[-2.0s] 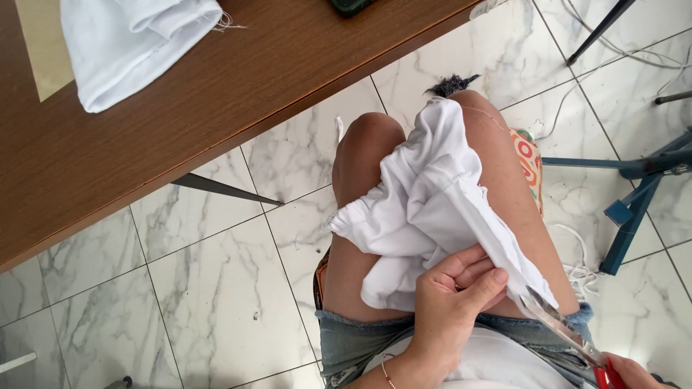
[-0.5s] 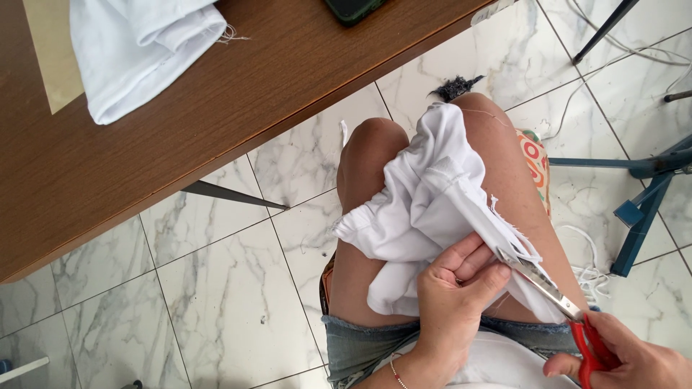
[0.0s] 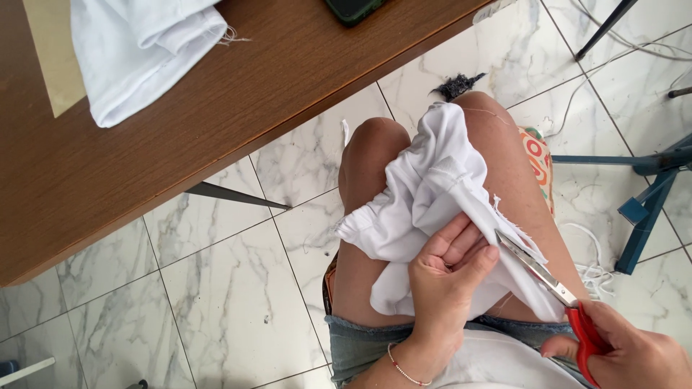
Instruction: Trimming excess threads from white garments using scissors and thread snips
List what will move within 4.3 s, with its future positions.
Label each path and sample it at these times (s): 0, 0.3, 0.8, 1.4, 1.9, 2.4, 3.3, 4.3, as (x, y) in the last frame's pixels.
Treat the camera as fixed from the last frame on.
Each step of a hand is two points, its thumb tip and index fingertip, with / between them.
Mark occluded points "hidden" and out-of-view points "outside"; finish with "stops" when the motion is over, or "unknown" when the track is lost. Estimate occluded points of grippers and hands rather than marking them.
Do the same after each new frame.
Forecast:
white shorts: (432, 216) (435, 214) (432, 206) (432, 201) (433, 203) (431, 205) (450, 211) hidden
red-handled scissors: (568, 300) (557, 282) (548, 264) (545, 255) (546, 244) (544, 238) (616, 228) outside
thin white fabric strip: (519, 233) (519, 233) (519, 233) (519, 233) (519, 233) (519, 233) (519, 233) outside
left hand: (495, 248)/(476, 206) (505, 254)/(484, 207) (493, 228)/(468, 181) (489, 215)/(462, 176) (485, 212)/(462, 170) (492, 211)/(475, 174) (443, 183)/(450, 182) unknown
right hand: (543, 345)/(580, 310) (529, 333)/(574, 286) (522, 316)/(567, 271) (514, 307)/(562, 264) (543, 272)/(564, 249) (514, 282)/(560, 248) (559, 260)/(597, 247) outside

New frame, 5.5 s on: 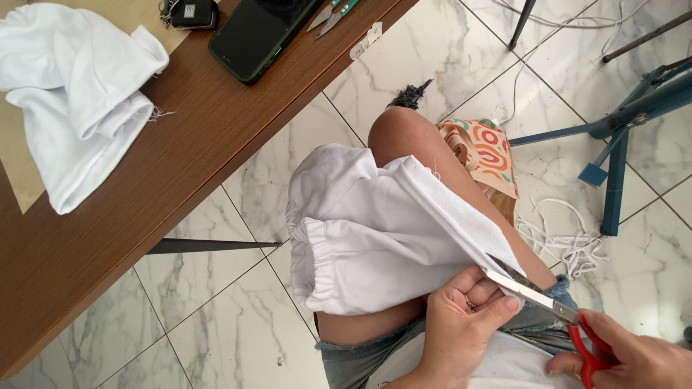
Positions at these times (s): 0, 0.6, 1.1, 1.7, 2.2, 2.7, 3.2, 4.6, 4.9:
white shorts: (384, 232) (380, 225) (376, 223) (371, 217) (367, 218) (374, 221) stops
red-handled scissors: (568, 316) (550, 293) (546, 279) (530, 257) (537, 259) (537, 263) (545, 283) (533, 285) (539, 285)
left hand: (519, 301)/(512, 267) (497, 275)/(476, 231) (480, 245)/(454, 206) (464, 226)/(443, 190) (456, 214)/(429, 177) (483, 236)/(456, 191) (488, 258)/(462, 210) stops
right hand: (554, 357)/(587, 317) (531, 331)/(570, 296) (525, 319)/(561, 287) (507, 301)/(543, 261) (518, 306)/(547, 270) (527, 297)/(552, 270) (527, 329)/(537, 297) (510, 330)/(548, 301) (523, 328)/(546, 301)

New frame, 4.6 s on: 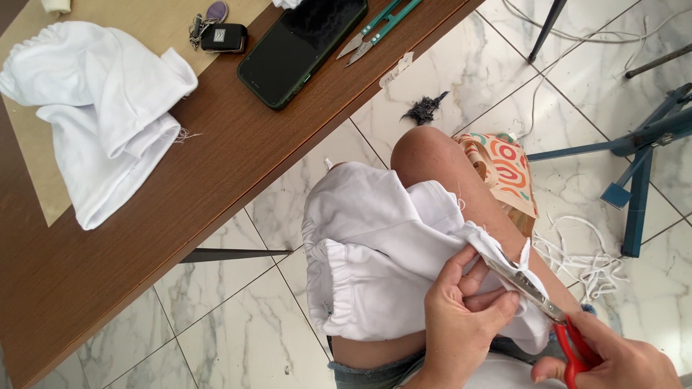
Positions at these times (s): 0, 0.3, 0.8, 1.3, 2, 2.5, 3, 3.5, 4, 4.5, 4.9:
white shorts: (398, 254) (399, 252) (400, 253) (396, 252) (394, 251) (400, 255) (399, 254) (392, 263) (384, 256) (367, 247) (369, 243)
red-handled scissors: (557, 317) (562, 317) (555, 313) (550, 298) (543, 285) (578, 295) (536, 244) (567, 277) (507, 329) (474, 337) (474, 337)
green thread snips: (381, 25) (381, 25) (381, 25) (381, 25) (381, 25) (381, 25) (381, 25) (381, 25) (381, 25) (370, 32) (471, 187)
left hand: (516, 297)/(486, 242) (517, 297)/(486, 238) (514, 300)/(471, 230) (509, 295)/(464, 232) (507, 290)/(470, 229) (512, 298)/(468, 233) (430, 320)/(432, 289) (408, 262)/(416, 239) (447, 223)/(438, 226) (441, 232)/(432, 230) (431, 224)/(435, 229)
right hand: (532, 363)/(573, 335) (545, 361)/(570, 334) (527, 360)/(567, 314) (522, 345)/(564, 309) (527, 327)/(553, 289) (560, 328)/(578, 309) (519, 265)/(540, 251) (539, 308)/(562, 283) (535, 298)/(523, 286) (403, 19)/(378, 15) (497, 177)/(479, 181)

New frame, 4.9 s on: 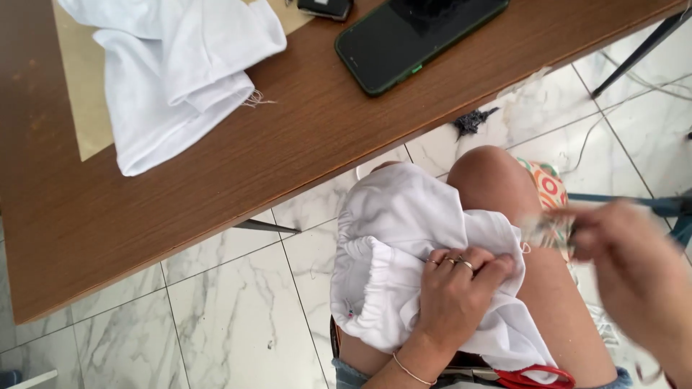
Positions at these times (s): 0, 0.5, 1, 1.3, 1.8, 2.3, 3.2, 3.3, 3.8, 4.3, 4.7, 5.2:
white shorts: (424, 259) (423, 258) (420, 260) (425, 259) (426, 259) (429, 262) (427, 279) (425, 281) (427, 274) (430, 273) stops
green thread snips: (557, 229) (536, 279) (535, 277) (536, 281) (532, 279) (612, 275) (562, 264) (553, 282) (512, 308) (561, 318) (531, 310) (567, 321)
left hand: (503, 257)/(506, 265) (488, 257)/(486, 264) (503, 267)/(491, 265) (501, 265)/(492, 264) (497, 264)/(493, 269) (314, 237)/(315, 229) (478, 280)/(474, 282) (479, 290)/(474, 283) (496, 310)/(494, 293) (497, 309)/(490, 283) (515, 314)/(505, 281) (517, 315)/(503, 280)
right hand: (593, 226)/(568, 225) (529, 299)/(547, 281) (530, 295)/(550, 276) (524, 283)/(553, 291) (519, 282)/(541, 283) (578, 275)/(608, 292) (519, 275)/(553, 276) (527, 295)/(554, 295) (495, 308)/(490, 282) (543, 332)/(555, 304) (517, 320)/(531, 306) (528, 323)/(555, 293)

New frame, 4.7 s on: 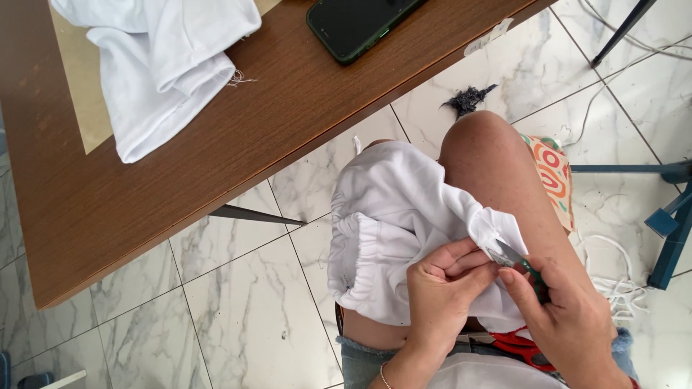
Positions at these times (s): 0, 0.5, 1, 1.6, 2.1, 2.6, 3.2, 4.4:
white shorts: (419, 232) (422, 232) (420, 237) (406, 260) (429, 271) (420, 223) (511, 278) (429, 241)
green thread snips: (524, 268) (555, 271) (550, 163) outside stops
left hand: (500, 264)/(491, 236) (503, 266)/(490, 236) (478, 271)/(476, 246) (435, 261)/(426, 278) (364, 291)/(360, 295) (325, 233)/(322, 255) (465, 313)/(485, 297) (518, 265)/(520, 245)
right hand: (510, 280)/(525, 266) (518, 277)/(544, 246) (685, 164)/(689, 152) (588, 12)/(568, 5) (470, 191)/(454, 190) (510, 186)/(530, 192) (583, 198)/(563, 190) (542, 348)/(519, 337)

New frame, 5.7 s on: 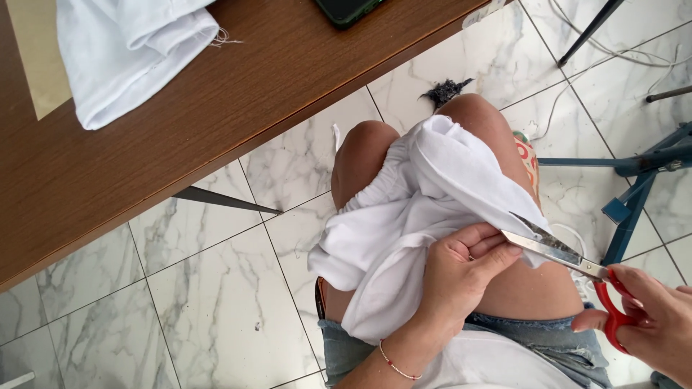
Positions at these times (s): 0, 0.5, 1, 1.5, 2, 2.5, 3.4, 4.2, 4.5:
white shorts: (416, 216) (416, 215) (417, 219) (421, 219) (425, 221) (431, 221) (440, 221) (457, 216) (456, 217)
red-handled scissors: (597, 272) (592, 277) (584, 260) (575, 253) (583, 263) (588, 264) (584, 266) (587, 271) (589, 275)
left hand: (521, 248)/(520, 228) (513, 237)/(501, 202) (524, 235)/(508, 195) (534, 234)/(502, 183) (533, 227)/(503, 177) (549, 225)/(515, 175) (570, 236)/(536, 171) (583, 246)/(567, 177) (591, 236)/(570, 182)
right hand: (584, 328)/(604, 274) (588, 328)/(598, 282) (583, 309)/(592, 268) (546, 311)/(581, 261) (557, 314)/(589, 270) (558, 311)/(592, 273) (539, 316)/(583, 284) stops

